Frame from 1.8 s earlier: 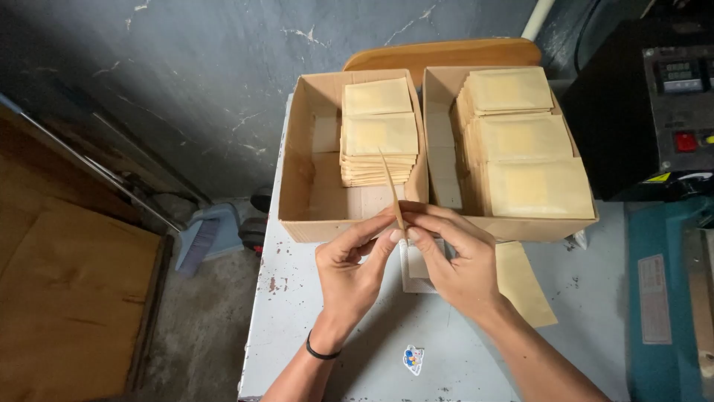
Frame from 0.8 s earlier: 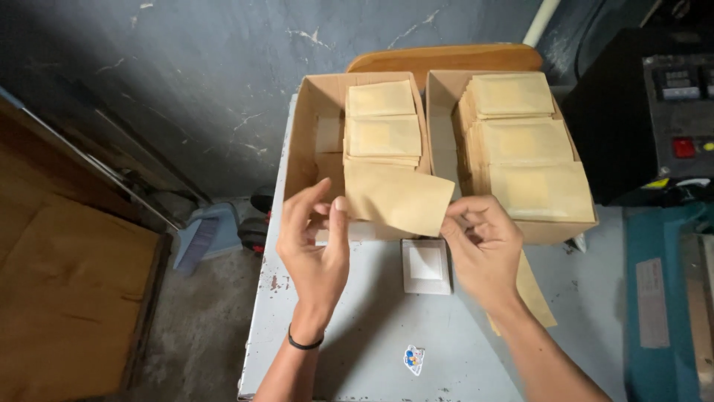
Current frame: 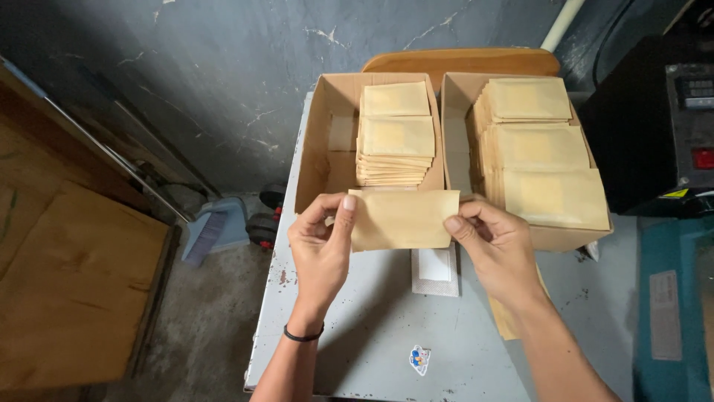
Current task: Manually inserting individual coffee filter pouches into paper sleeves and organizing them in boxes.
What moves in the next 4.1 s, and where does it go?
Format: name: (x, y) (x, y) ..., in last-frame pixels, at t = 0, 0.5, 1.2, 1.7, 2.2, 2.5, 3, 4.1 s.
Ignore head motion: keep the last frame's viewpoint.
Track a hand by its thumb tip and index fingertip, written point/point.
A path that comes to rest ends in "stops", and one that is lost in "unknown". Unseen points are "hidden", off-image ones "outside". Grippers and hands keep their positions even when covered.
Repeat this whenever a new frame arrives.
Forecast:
kraft paper sleeve: (403, 219) (425, 202) (421, 198) (396, 192) (391, 191) (388, 191) (382, 197) (361, 187)
white coffee filter pouch: (435, 269) (435, 269) (435, 269) (435, 269) (435, 269) (435, 269) (436, 267) (424, 253)
left hand: (349, 197)/(360, 200) (370, 209)/(374, 219) (347, 206)/(370, 199) (359, 155)/(374, 143) (358, 159)/(366, 144) (356, 158)/(366, 146) (347, 164)/(358, 145) (321, 163)/(335, 141)
right hand: (448, 215)/(445, 228) (477, 202)/(471, 212) (458, 213)/(462, 223) (413, 231)/(411, 224) (411, 237)/(394, 220) (430, 240)/(415, 233) (429, 269)/(465, 257) (427, 255)/(412, 246)

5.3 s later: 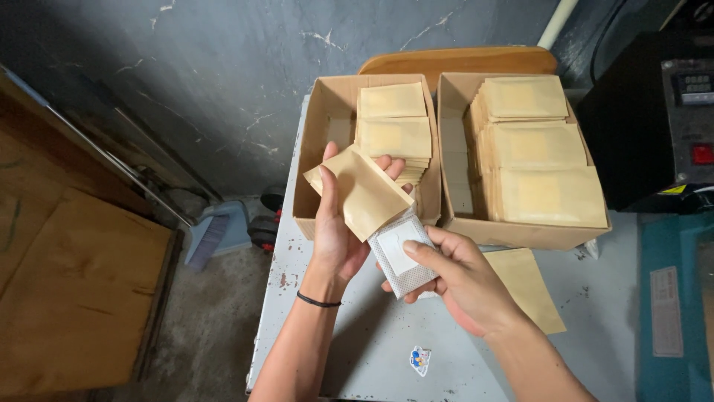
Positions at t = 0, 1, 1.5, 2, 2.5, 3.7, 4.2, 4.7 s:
kraft paper sleeve: (363, 191) (365, 193) (369, 195) (367, 195) (371, 196) (381, 199) (391, 185) (378, 195)
white coffee filter pouch: (405, 255) (401, 254) (404, 256) (406, 256) (410, 258) (415, 262) (451, 221) (434, 219)
left hand: (324, 168)/(337, 142) (321, 167)/(332, 141) (329, 168)/(338, 140) (331, 169)/(337, 140) (337, 170)/(342, 139) (352, 177)/(355, 138) (424, 211)/(403, 172) (346, 177)/(327, 152)
right hand: (405, 245)/(387, 244) (397, 224)/(381, 239) (398, 219)/(390, 240) (398, 241)/(399, 249) (408, 230)/(403, 248) (397, 248)/(401, 235) (425, 215)/(445, 201) (439, 219)/(436, 208)

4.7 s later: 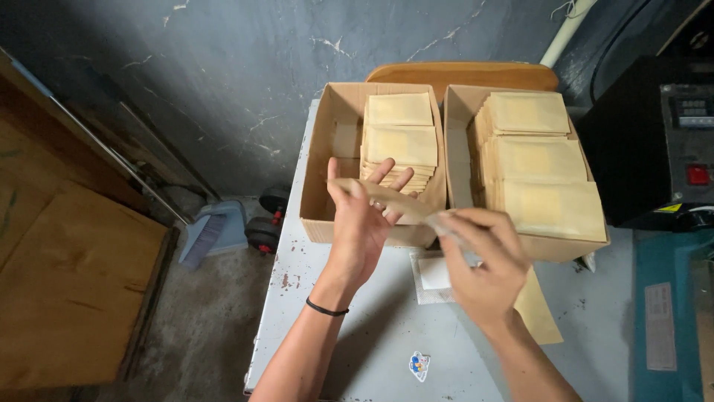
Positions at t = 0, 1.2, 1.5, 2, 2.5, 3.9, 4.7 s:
kraft paper sleeve: (387, 199) (380, 203) (380, 204) (384, 204) (434, 188) (441, 186) (444, 188)
white coffee filter pouch: (443, 224) (394, 239) (393, 239) hidden hidden hidden hidden
left hand: (358, 180)/(337, 155) (358, 174)/(365, 155) (359, 175)/(365, 157) (368, 180)/(375, 158) (432, 211)/(434, 210) (446, 217)/(440, 225) (438, 219)/(437, 229)
right hand: (446, 225)/(445, 213) (410, 231)/(399, 234) (407, 232)/(401, 233) (418, 231)/(406, 238) (440, 225)/(439, 243) (454, 222)/(454, 240) (456, 224)/(456, 242)

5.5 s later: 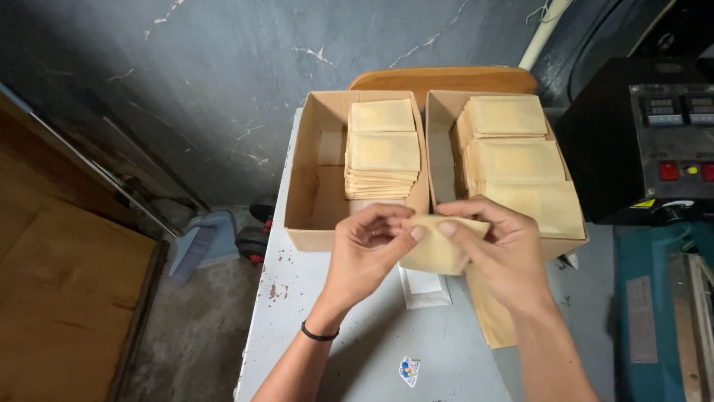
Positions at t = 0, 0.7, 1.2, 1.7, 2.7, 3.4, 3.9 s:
kraft paper sleeve: (442, 243) (417, 251) (412, 249) (379, 154) (378, 148) stops
kraft paper sleeve: (494, 310) (494, 310) (494, 310) (494, 310) (494, 310) (494, 310) (524, 298)
left hand: (425, 233)/(414, 213) (412, 225)/(418, 226) (414, 246)/(406, 249) (361, 159)/(345, 150) (353, 146)/(346, 139) (374, 165)/(373, 148) (477, 317)/(482, 307)
right hand: (437, 226)/(440, 211) (433, 238)/(433, 244) (430, 235)/(432, 243) (414, 163)/(419, 168) (412, 156)/(401, 138) (422, 181)/(429, 187) (495, 303)/(524, 287)

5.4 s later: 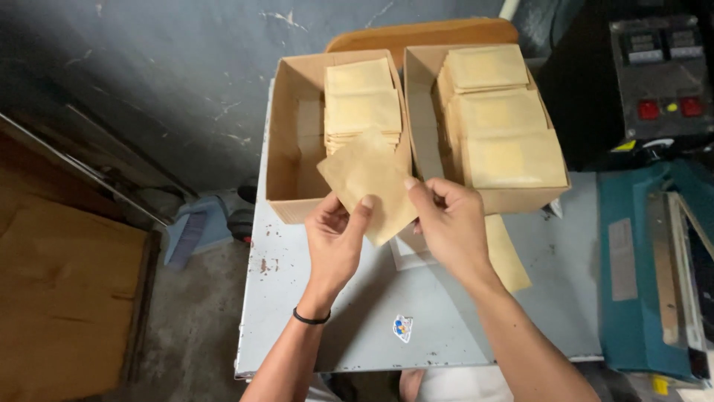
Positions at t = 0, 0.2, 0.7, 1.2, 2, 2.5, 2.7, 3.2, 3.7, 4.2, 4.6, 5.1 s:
kraft paper sleeve: (369, 185) (340, 173) (364, 158) (366, 164) (372, 179) (372, 177) (380, 178) (373, 176) (368, 174) (377, 176) (374, 186) (386, 170)
left hand: (373, 193)/(374, 196) (333, 183)/(338, 194) (371, 199)/(367, 184) (382, 197)/(374, 185) (378, 196)/(378, 188) (381, 199)/(381, 190) (388, 204)/(387, 194) (312, 177)/(296, 154) (319, 179)/(326, 182) (327, 182)/(334, 182) (319, 181)/(328, 181) (328, 189)/(337, 196)
right hand: (412, 185)/(410, 208) (402, 176)/(384, 166) (380, 181)/(371, 168) (387, 197)/(380, 174) (385, 199)/(382, 180) (393, 201)/(381, 185) (391, 195)/(385, 185) (420, 191)/(420, 188) (420, 183)/(422, 181) (424, 174)/(420, 182) (419, 176)/(419, 190) (432, 170)/(429, 179)

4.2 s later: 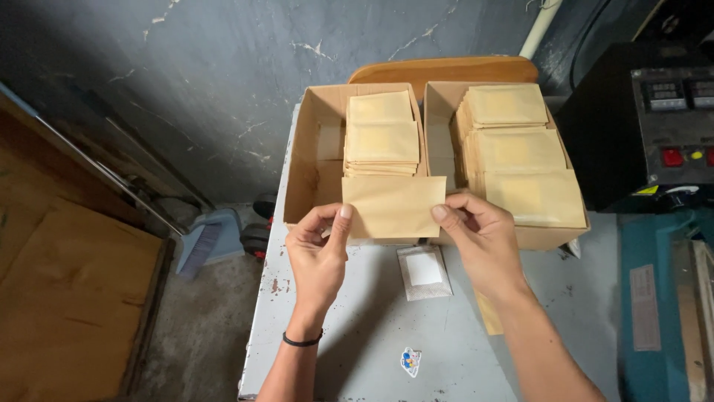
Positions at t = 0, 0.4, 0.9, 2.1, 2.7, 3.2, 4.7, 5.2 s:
kraft paper sleeve: (394, 207) (391, 216) (403, 201) (372, 197) (368, 201) (361, 202) stops
white coffee filter pouch: (424, 272) (424, 272) (424, 272) (424, 272) (424, 272) (421, 275) (390, 263) (386, 265)
left hand: (345, 210)/(351, 209) (337, 208)/(345, 209) (345, 217)/(353, 224) (333, 160)/(352, 155) (331, 170)/(348, 154) (321, 172)/(340, 153) (304, 174)/(328, 148) (305, 174)/(329, 149)
right hand: (440, 207)/(436, 215) (436, 210)/(435, 223) (448, 204)/(445, 213) (384, 245)/(372, 221) (452, 249)/(450, 237) (409, 274)/(442, 251) (383, 248)/(375, 250) (379, 248)/(370, 252)

